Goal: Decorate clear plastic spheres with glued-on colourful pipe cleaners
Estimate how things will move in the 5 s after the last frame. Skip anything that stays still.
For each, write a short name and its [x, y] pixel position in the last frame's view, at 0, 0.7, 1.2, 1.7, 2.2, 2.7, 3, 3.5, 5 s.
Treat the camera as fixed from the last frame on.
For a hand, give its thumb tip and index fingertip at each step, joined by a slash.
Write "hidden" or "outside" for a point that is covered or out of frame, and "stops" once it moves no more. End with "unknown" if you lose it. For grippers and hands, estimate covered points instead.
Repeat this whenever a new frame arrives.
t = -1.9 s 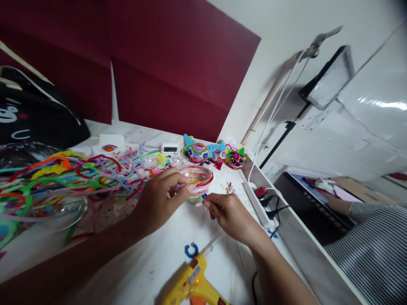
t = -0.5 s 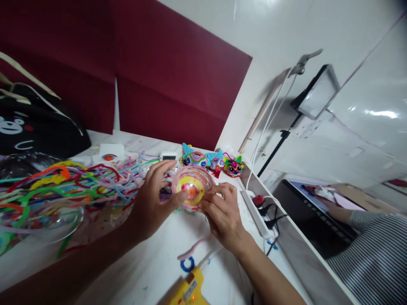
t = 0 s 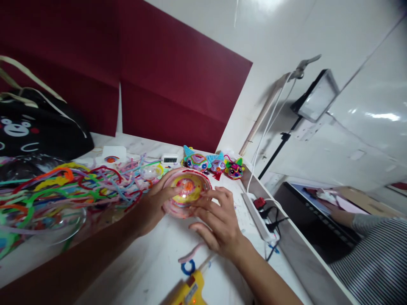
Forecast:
clear plastic sphere with pipe cleaner stripes: [186, 191] [196, 202] [197, 203] [193, 197] [195, 203] [197, 199] [196, 198] [195, 198] [186, 204]
yellow hot glue gun: [191, 291] [191, 291] [191, 291] [191, 291] [191, 291] [191, 291] [191, 291] [191, 291] outside
left hand: [183, 186]/[187, 170] [191, 212]/[200, 186] [192, 218]/[202, 187] [189, 223]/[195, 178] [190, 235]/[195, 180] [191, 228]/[195, 179] [196, 218]/[197, 180] [194, 218]/[196, 181] [187, 218]/[188, 193]
right hand: [193, 222]/[192, 215] [215, 204]/[209, 187] [217, 204]/[210, 185] [219, 198]/[218, 192] [214, 206]/[211, 219] [219, 198]/[216, 210] [216, 198]/[212, 208] [216, 196]/[212, 206] outside

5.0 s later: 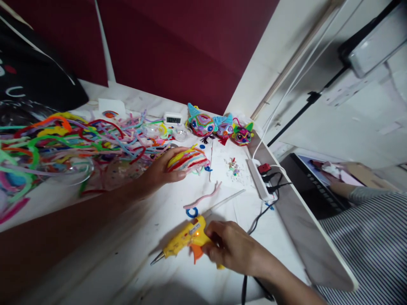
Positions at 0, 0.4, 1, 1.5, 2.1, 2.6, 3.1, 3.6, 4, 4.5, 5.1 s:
clear plastic sphere with pipe cleaner stripes: [188, 161] [185, 164] [184, 162] [179, 161] [183, 165] [184, 165] [185, 167] stops
yellow hot glue gun: [189, 238] [192, 240] [212, 204] [233, 174] [230, 201] [224, 204] [222, 205] [222, 203] [222, 205] [224, 203] [221, 206]
left hand: [189, 173]/[190, 151] [185, 179]/[187, 153] [184, 175]/[186, 151] [184, 175]/[187, 151] [184, 178]/[187, 154] [184, 180]/[188, 155] [184, 183]/[188, 156] stops
right hand: [210, 251]/[211, 246] [214, 253]/[219, 245] [236, 228]/[218, 216] [241, 218]/[242, 188] [226, 218]/[231, 205] [225, 222]/[229, 204] [223, 221]/[228, 205] [224, 218]/[224, 206] [223, 221]/[224, 204] [226, 219]/[226, 205] [223, 220]/[223, 208]

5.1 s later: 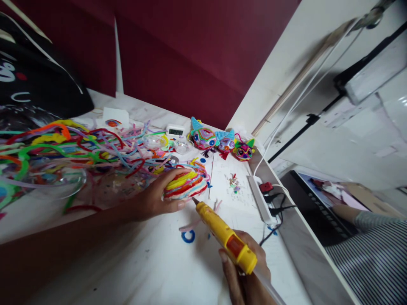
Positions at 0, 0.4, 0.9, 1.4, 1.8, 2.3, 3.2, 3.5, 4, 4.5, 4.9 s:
clear plastic sphere with pipe cleaner stripes: [185, 186] [185, 185] [185, 186] [185, 186] [186, 186] [186, 185] [185, 187] [186, 186] [186, 185] [186, 185] [182, 173]
yellow hot glue gun: [226, 236] [229, 234] [230, 233] [230, 233] [233, 231] [236, 226] [226, 239] [231, 234] [235, 228] [237, 224] [227, 229]
left hand: [185, 204]/[190, 173] [186, 204]/[189, 172] [185, 204]/[190, 173] [185, 204]/[190, 172] [186, 203]/[192, 172] [185, 205]/[193, 169] [184, 205]/[191, 173] [185, 204]/[190, 172] [185, 204]/[190, 172] [184, 203]/[189, 172] [182, 185]/[183, 160]
right hand: [226, 253]/[227, 236] [230, 255]/[231, 234] [231, 253]/[233, 232] [231, 255]/[231, 235] [234, 251]/[236, 232] [235, 248]/[239, 226] [228, 258]/[230, 237] [231, 254]/[234, 236] [235, 251]/[239, 229] [235, 248]/[240, 226] [234, 250]/[229, 240]

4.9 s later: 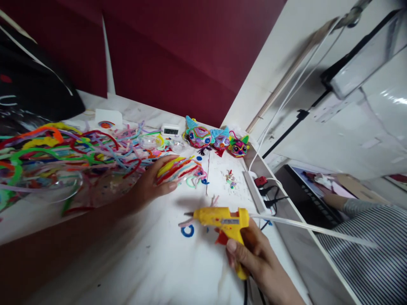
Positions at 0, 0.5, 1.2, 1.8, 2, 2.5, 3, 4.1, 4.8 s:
clear plastic sphere with pipe cleaner stripes: [179, 171] [175, 169] [158, 148] [150, 137] [147, 142] [136, 150] [148, 161] [173, 178] [172, 178]
yellow hot glue gun: [224, 222] [203, 259] [196, 259] stops
hot pink pipe cleaner piece: hidden hidden [121, 210] [121, 210] [121, 210] [118, 213] [153, 214] [182, 186] [178, 186]
left hand: [179, 183]/[179, 158] [180, 179]/[179, 155] [160, 151]/[155, 133] [149, 143]/[150, 122] [149, 152]/[148, 125] [142, 166]/[142, 135] [150, 180]/[152, 145] [173, 195]/[180, 165] [172, 196]/[180, 167]
right hand: [230, 239]/[226, 231] [208, 276]/[210, 262] [200, 215]/[189, 217] [188, 207]/[182, 210] [154, 209]/[149, 212] [135, 207]/[135, 206] [176, 207]/[166, 216] [199, 191]/[196, 195] [199, 192]/[184, 193]

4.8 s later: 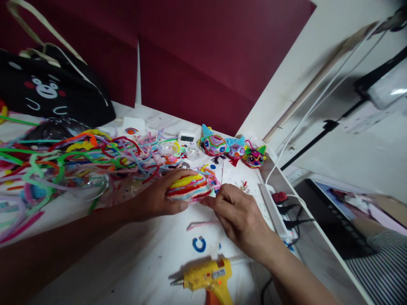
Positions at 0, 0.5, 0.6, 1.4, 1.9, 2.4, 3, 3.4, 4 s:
hot pink pipe cleaner piece: [198, 200] [194, 203] [194, 203] [198, 206] stops
left hand: [188, 206]/[196, 176] [190, 210]/[198, 180] [191, 208]/[198, 180] [182, 210]/[193, 178] [181, 214]/[193, 179] [178, 213]/[192, 178] [177, 214]/[193, 178] [179, 212]/[193, 179] [179, 211]/[195, 179]
right hand: [216, 205]/[201, 204] [209, 209]/[196, 207] [208, 209]/[196, 208] [208, 205]/[211, 210] [205, 205]/[212, 210] [202, 206]/[214, 206] [205, 213]/[217, 204] [206, 209]/[214, 205] [210, 205]/[209, 206]

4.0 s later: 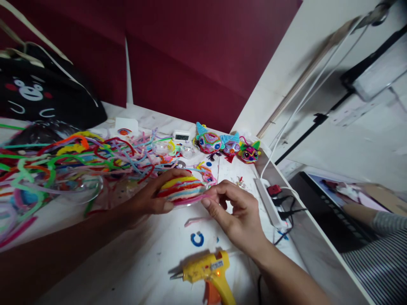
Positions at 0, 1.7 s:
right hand: [204, 200]/[204, 201] [199, 210]/[189, 201]

